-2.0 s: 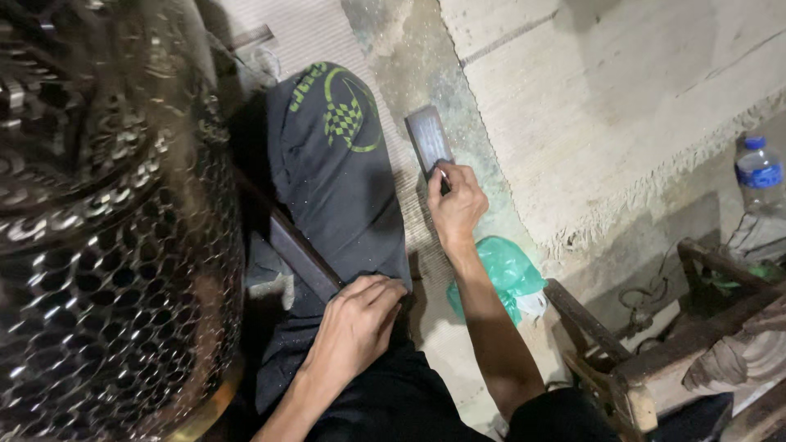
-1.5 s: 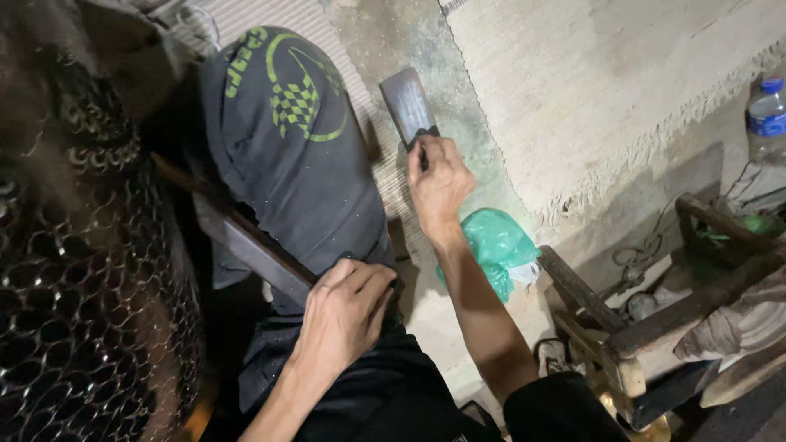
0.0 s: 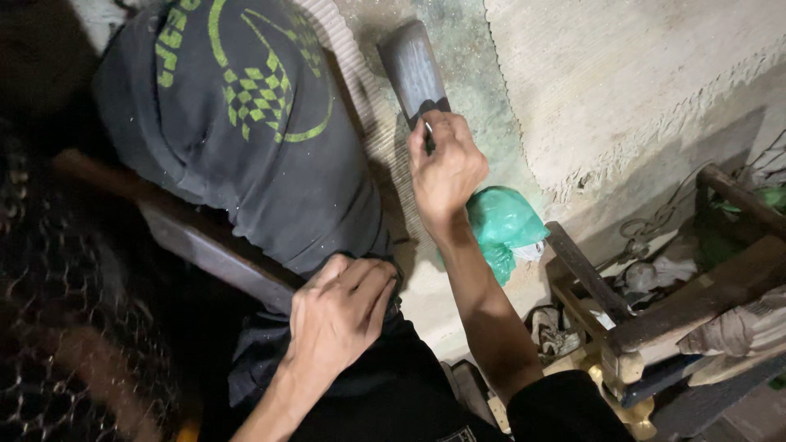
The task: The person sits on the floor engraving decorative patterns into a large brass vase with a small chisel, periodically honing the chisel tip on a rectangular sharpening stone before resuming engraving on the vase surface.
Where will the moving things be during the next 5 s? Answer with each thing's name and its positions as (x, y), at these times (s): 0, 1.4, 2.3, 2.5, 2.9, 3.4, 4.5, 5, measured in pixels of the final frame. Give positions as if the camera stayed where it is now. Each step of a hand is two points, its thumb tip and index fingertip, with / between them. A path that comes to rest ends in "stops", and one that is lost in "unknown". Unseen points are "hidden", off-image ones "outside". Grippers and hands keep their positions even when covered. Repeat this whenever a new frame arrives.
small engraving chisel with orange handle: (429, 129) (419, 74) (421, 68) (431, 110) (431, 111) (430, 96) (426, 39) (432, 68)
left hand: (388, 280)/(389, 273) (407, 157)/(409, 96) (399, 134)/(385, 84) (404, 134)/(384, 85) (406, 132)/(394, 82) (406, 131)/(393, 76) (407, 128)/(386, 84) (412, 126)/(389, 80)
right hand: (421, 122)/(425, 113) (410, 66)/(414, 53) (410, 41)/(414, 35) (417, 79)/(422, 71) (414, 75)/(418, 66) (417, 65)/(421, 54) (410, 13)/(418, 4) (416, 41)/(421, 31)

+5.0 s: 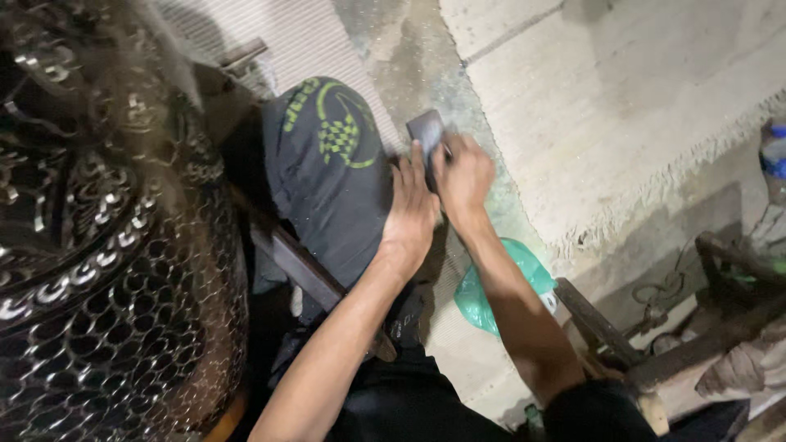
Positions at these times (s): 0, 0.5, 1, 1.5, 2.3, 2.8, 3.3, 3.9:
small engraving chisel with orange handle: (447, 151) (450, 164) (447, 153) (443, 137) (445, 145) (443, 132) (443, 135) (448, 160)
left hand: (433, 197)/(415, 164) (431, 202)/(416, 183) (432, 203)/(417, 182) (432, 200)/(415, 176) (431, 204)/(416, 190) (434, 202)/(417, 185) (431, 199)/(415, 180) (428, 205)/(413, 190)
right hand: (435, 134)/(439, 127) (437, 140)/(440, 128) (436, 135)/(441, 129) (434, 120)/(438, 112) (436, 131)/(441, 122) (433, 116)/(436, 111) (435, 122)/(439, 115) (437, 141)/(439, 133)

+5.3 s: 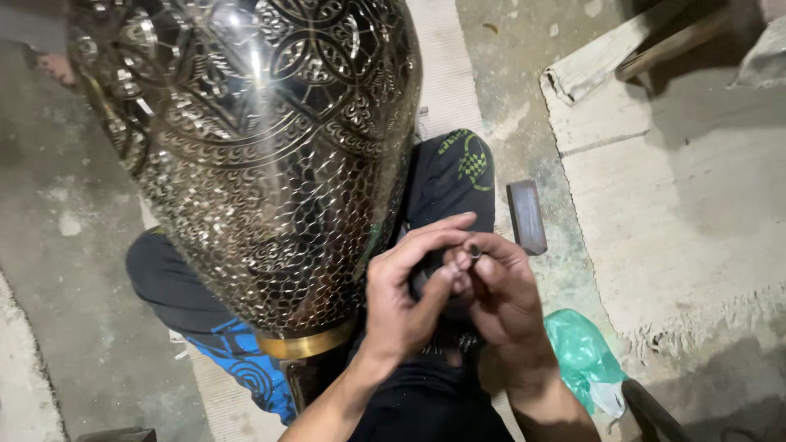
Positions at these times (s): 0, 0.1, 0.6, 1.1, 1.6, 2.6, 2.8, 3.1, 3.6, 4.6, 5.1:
small engraving chisel with orange handle: (474, 253) (458, 262) (397, 307) (383, 312) (369, 318) (364, 321) (363, 321) (361, 322) (357, 315) (367, 312) (364, 309)
left hand: (447, 270)/(461, 232) (441, 282)/(447, 242) (388, 312)/(388, 293) (359, 312)/(366, 299) (358, 320)/(354, 303) (345, 322)/(346, 308) (345, 323)/(345, 309) (344, 319)/(348, 306) (345, 320)/(343, 305) stops
right hand: (488, 264)/(469, 250) (474, 271)/(451, 257) (418, 297)/(386, 291) (391, 307)/(356, 306) (390, 307)/(362, 319) (377, 324)/(349, 314) (375, 329)/(350, 308) (373, 329)/(356, 301) (361, 325)/(369, 305) (372, 319)/(381, 294) (380, 323)/(362, 306)

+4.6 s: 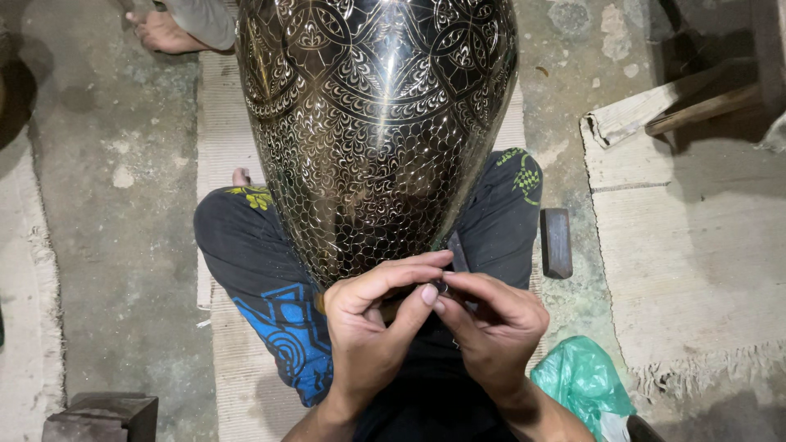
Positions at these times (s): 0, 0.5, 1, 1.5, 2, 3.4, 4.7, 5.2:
small engraving chisel with orange handle: (441, 285) (439, 281) (439, 280) (439, 281) (442, 288) (493, 142) (500, 102) (498, 107)
large engraved brass vase: (375, 113) (375, 113) (375, 113) (375, 113) (375, 113) (373, 107) (377, 96) (378, 94)
left hand: (433, 287)/(439, 271) (436, 284)/(436, 271) (434, 284)/(436, 271) (434, 285)/(435, 272) (432, 284)/(435, 272) (412, 273)/(403, 271) (413, 238)/(404, 245) (420, 235)/(412, 242)
right hand: (437, 295)/(449, 274) (448, 299)/(427, 284) (444, 299)/(427, 284) (448, 301)/(431, 281) (444, 301)/(433, 278) (459, 138)/(480, 113) (458, 95)/(505, 60) (452, 92)/(474, 75)

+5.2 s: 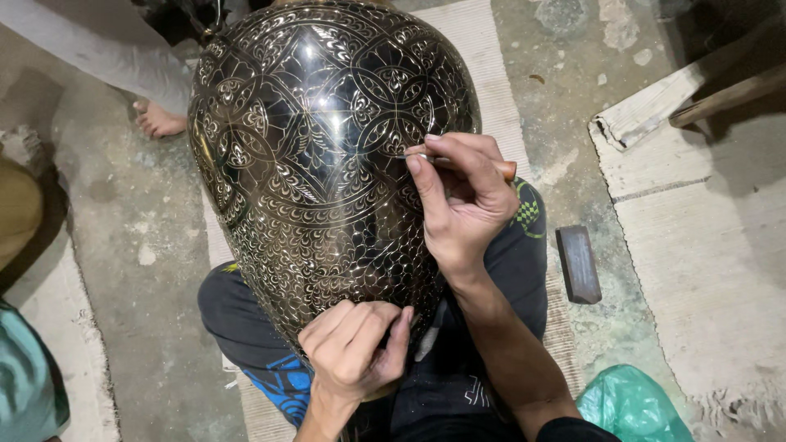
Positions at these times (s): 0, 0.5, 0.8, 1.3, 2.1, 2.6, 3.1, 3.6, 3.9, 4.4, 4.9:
small engraving chisel with orange handle: (461, 165) (459, 169) (460, 174) (463, 179) (437, 104) (435, 112) (426, 119) (422, 118) (445, 178) (440, 209) (437, 210)
left hand: (403, 303)/(393, 314) (403, 301)/(393, 315) (402, 301)/(394, 315) (405, 300)/(395, 311) (416, 298)/(404, 307) (417, 298)/(406, 307) (418, 296)/(406, 307) (418, 296)/(406, 305) (414, 313)/(400, 321) (407, 316)/(391, 323) (411, 309)/(396, 320)
right hand: (411, 156)/(427, 139) (412, 162)/(427, 149) (412, 167)/(425, 156) (413, 174)/(427, 166) (391, 109)/(399, 90) (388, 109)/(397, 98) (376, 113)/(383, 109) (376, 116)/(381, 111) (411, 175)/(417, 163) (400, 207)/(406, 201) (395, 204)/(402, 201)

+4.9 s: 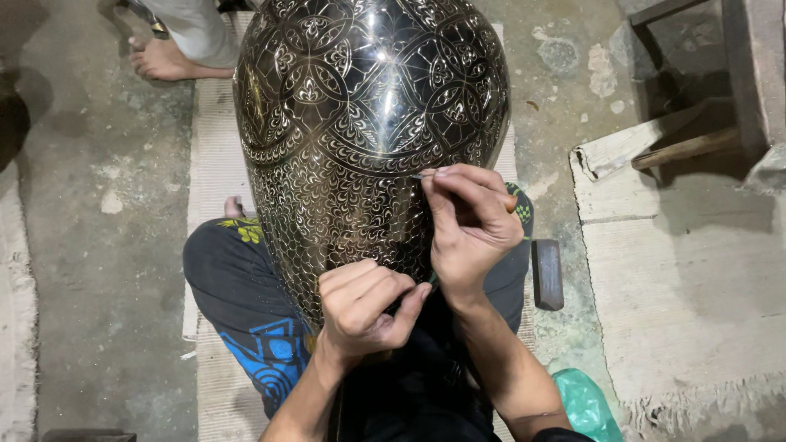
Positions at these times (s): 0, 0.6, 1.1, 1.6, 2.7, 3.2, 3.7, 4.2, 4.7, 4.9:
small engraving chisel with orange handle: (465, 189) (466, 187) (469, 175) (471, 166) (458, 187) (454, 185) (465, 175) (466, 182) (466, 193) (464, 195)
large engraved brass vase: (367, 145) (364, 148) (366, 152) (367, 154) (365, 153) (364, 153) (361, 152) (363, 159) stops
left hand: (425, 279)/(411, 287) (428, 278)/(412, 285) (427, 278)/(410, 287) (426, 277)/(410, 283) (427, 277)/(411, 286) (427, 276)/(415, 286) (413, 257)/(403, 259) (377, 227)/(377, 219) stops
right hand: (425, 178)/(436, 175) (420, 185)/(428, 182) (426, 183)/(434, 183) (425, 174)/(434, 173) (414, 178)/(425, 177) (411, 180)/(423, 180) (421, 172)/(432, 173) (420, 178)/(429, 178) (421, 184)/(428, 187) (419, 188)/(428, 189)

